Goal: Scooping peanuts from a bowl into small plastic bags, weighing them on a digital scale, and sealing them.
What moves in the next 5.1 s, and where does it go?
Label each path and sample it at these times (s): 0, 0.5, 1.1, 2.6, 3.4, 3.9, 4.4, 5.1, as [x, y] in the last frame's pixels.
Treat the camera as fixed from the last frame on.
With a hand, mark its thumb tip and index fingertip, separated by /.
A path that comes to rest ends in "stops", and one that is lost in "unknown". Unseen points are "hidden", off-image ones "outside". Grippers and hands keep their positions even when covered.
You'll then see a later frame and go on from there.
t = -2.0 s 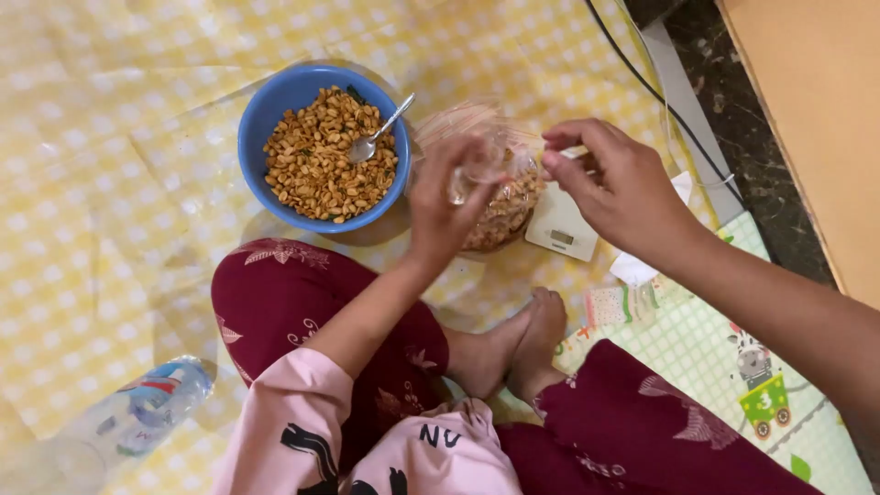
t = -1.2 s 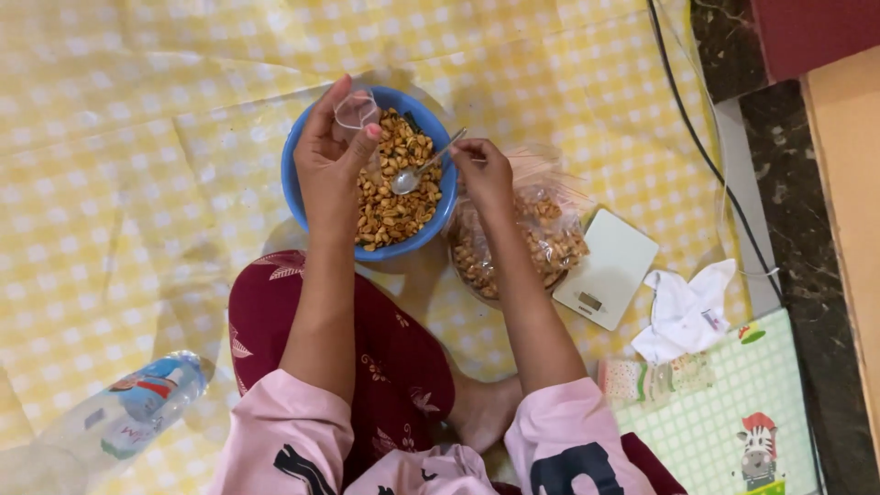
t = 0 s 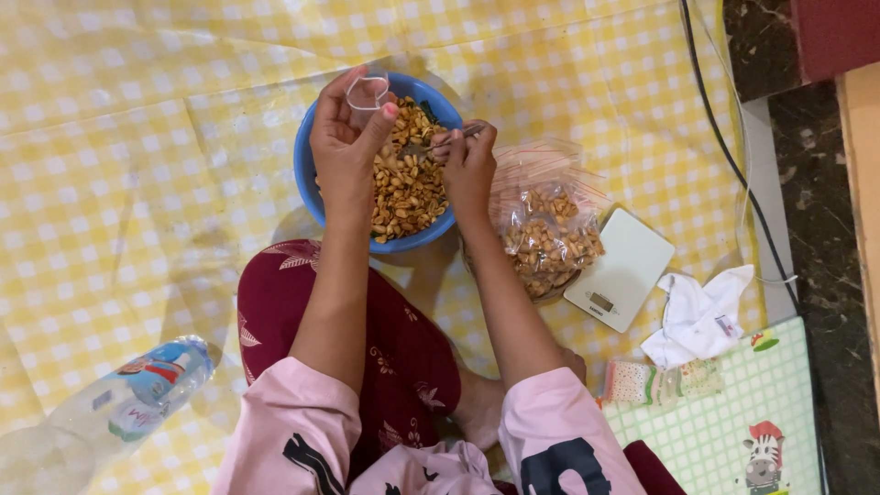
metal spoon: [451, 139] [446, 144] [439, 154] [770, 342] [823, 403] [825, 405] [824, 404] [836, 406]
small clear zip bag: [369, 104] [374, 106] [385, 109] [557, 215] [585, 271] [595, 290] [596, 293] [609, 248]
left hand: [393, 109]/[361, 71] [401, 115]/[366, 72] [416, 121]/[378, 74] [570, 239]/[572, 189] [616, 272]/[628, 279] [597, 274]/[622, 279] [600, 278]/[620, 279] [618, 295]/[622, 286]
right hand: [453, 131]/[461, 127] [463, 129]/[475, 122] [455, 137]/[465, 126] [791, 353]/[818, 354] [827, 421]/[841, 420] [824, 418]/[842, 418] [820, 417]/[839, 418] [827, 422]/[848, 423]

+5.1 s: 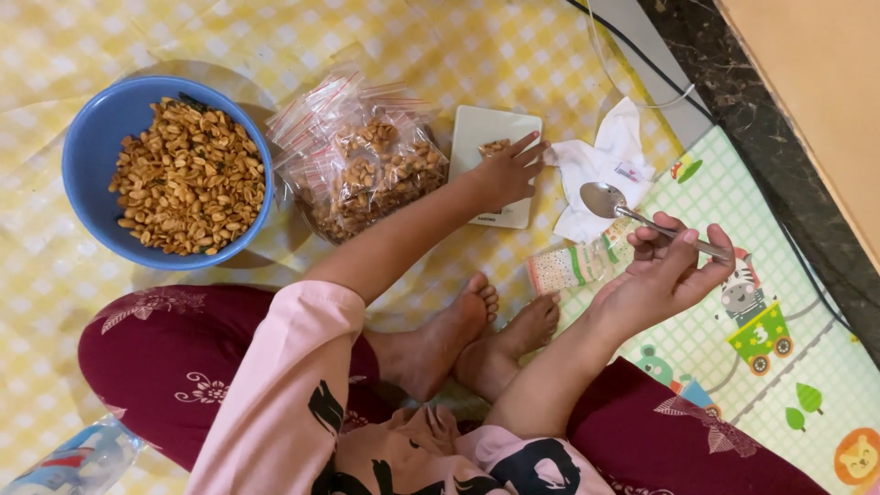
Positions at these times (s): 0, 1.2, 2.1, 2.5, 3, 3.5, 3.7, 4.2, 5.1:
metal spoon: [649, 224] [225, 221] [217, 192] [209, 192] [240, 161] [138, 113] [100, 153] [515, 272] outside
small clear zip bag: [495, 154] outside outside outside [19, 151] [114, 154] [141, 155] [235, 224] [493, 413]
left hand: [524, 196]/[526, 185] [15, 152]/outside [42, 140]/outside [49, 141]/outside [75, 147]/outside [156, 162]/[79, 108] [185, 170]/[108, 109] [266, 243]/[227, 191] [468, 436]/[511, 400]
right hand: [693, 236]/[712, 228] [249, 214]/[244, 205] [223, 179]/[225, 184] [212, 179]/[217, 167] [254, 142]/[261, 118] [156, 94]/[164, 55] [114, 150]/[107, 115] [590, 300]/[585, 299] outside

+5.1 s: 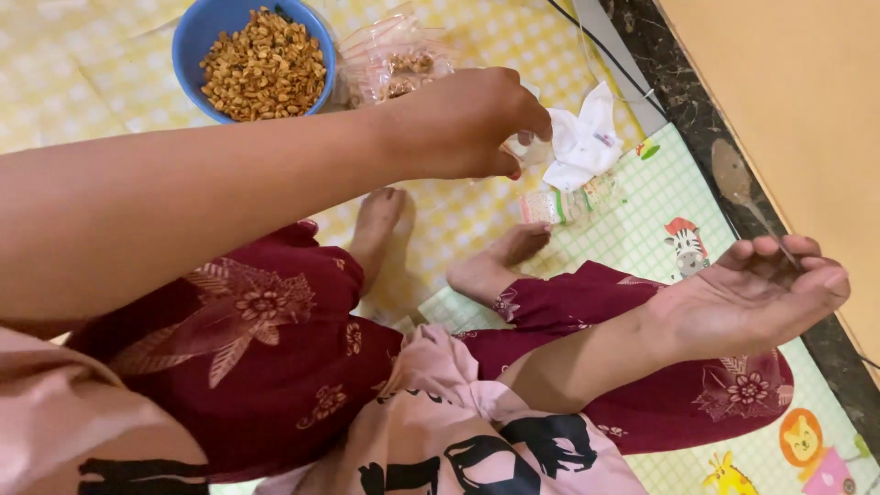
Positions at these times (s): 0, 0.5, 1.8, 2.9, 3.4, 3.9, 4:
metal spoon: [765, 224] [665, 155] [599, 166] [484, 171] [502, 157] [394, 188] [369, 168]
small clear zip bag: [525, 148] hidden [492, 113] [492, 110] [494, 130] [362, 159] [329, 150]
left hand: [504, 172]/[539, 138] [511, 132]/[535, 129] [470, 129]/[489, 133] [436, 175]/[432, 172] [432, 171]/[438, 150] [389, 154]/[348, 107] [360, 151]/[323, 117]
right hand: [839, 288]/[807, 269] [715, 164]/[708, 166] [631, 168]/[627, 167] [500, 132]/[490, 142] [514, 125]/[507, 129] [385, 144]/[381, 152] [369, 118]/[360, 133]

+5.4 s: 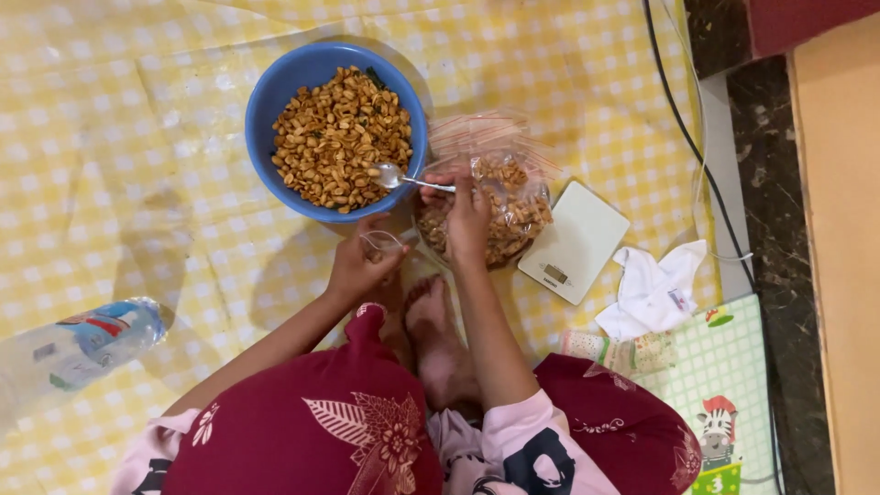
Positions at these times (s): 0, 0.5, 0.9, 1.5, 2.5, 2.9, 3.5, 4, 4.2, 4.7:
metal spoon: [414, 182] [474, 243] [516, 273] [518, 343] [593, 297] [590, 350] [562, 330] [598, 306] [591, 348] [656, 373]
small clear zip bag: [381, 245] [424, 238] [438, 256] [490, 317] [602, 247] [600, 251] [600, 251] [601, 274] [571, 299] [526, 307]
left hand: [408, 254]/[388, 216] [444, 254]/[435, 211] [459, 273]/[456, 229] [495, 325]/[512, 289] [473, 333]/[494, 302] [471, 327]/[491, 297] [473, 327]/[493, 296] [478, 325]/[500, 309] [521, 322]/[549, 269] [516, 328]/[528, 310]
right hand: [470, 171]/[441, 181] [528, 247]/[493, 255] [562, 274]/[539, 277] [511, 325]/[511, 315] [595, 277]/[596, 276] [603, 322]/[599, 323] [578, 298]/[589, 304] [621, 283]/[618, 281] [590, 319]/[592, 313] [736, 366]/[697, 362]

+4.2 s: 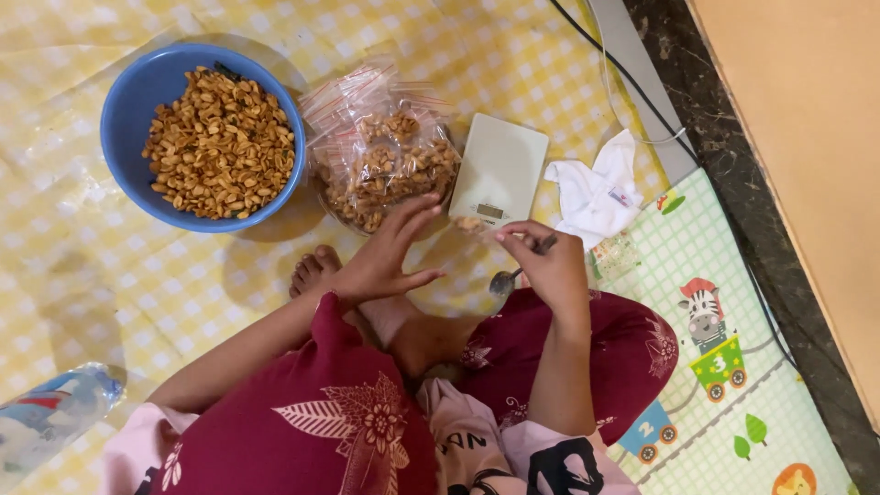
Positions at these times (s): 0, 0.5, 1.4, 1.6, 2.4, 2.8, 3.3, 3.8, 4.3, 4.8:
metal spoon: [520, 269] [575, 269] [503, 266] [503, 259] [452, 193] [280, 145] [267, 155] stops
small clear zip bag: [480, 230] [437, 253] [440, 262] [438, 260] [370, 238] [349, 246] [346, 238] [408, 273] [505, 150] [496, 164]
left hand: [442, 270]/[443, 208] [434, 276]/[441, 255] [441, 287]/[451, 255] [438, 283]/[446, 251] [376, 260]/[378, 234] [355, 259]/[355, 238] [355, 258]/[354, 236] [408, 298]/[415, 263] [401, 267]/[405, 249] [397, 263]/[402, 248]
right hand: [502, 241]/[503, 235] [630, 233]/[601, 243] [506, 228]/[501, 243] [516, 216]/[506, 230] [478, 149]/[462, 166] [279, 134]/[281, 127] [342, 206]/[337, 185] [427, 272]/[430, 268] [510, 166]/[510, 163] [511, 209]/[503, 200]

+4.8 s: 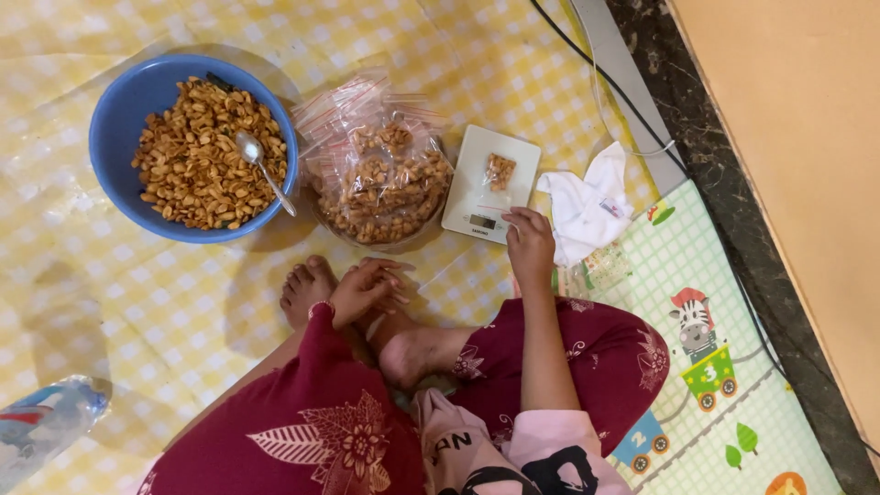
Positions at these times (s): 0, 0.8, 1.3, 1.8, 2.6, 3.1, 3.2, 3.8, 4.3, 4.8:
small clear zip bag: [496, 180] [496, 180] [496, 180] [508, 233] [539, 263] [503, 268] [502, 270] [507, 279] [502, 277] [493, 265]
left hand: [395, 281]/[400, 265] [391, 281]/[397, 265] [390, 297]/[400, 278] outside [536, 311]/[532, 240] [504, 253]/[499, 264] [503, 251]/[495, 260] [512, 262]/[515, 258] [503, 268]/[504, 260] [495, 257]/[496, 249]
right hand: [512, 227]/[503, 218] [472, 271]/[474, 252] [502, 233]/[502, 206] [520, 246]/[525, 227] [572, 256]/[588, 245] [513, 259]/[520, 248] [514, 258]/[520, 247] [525, 258]/[571, 233] [512, 262]/[561, 231] [516, 257]/[562, 219]

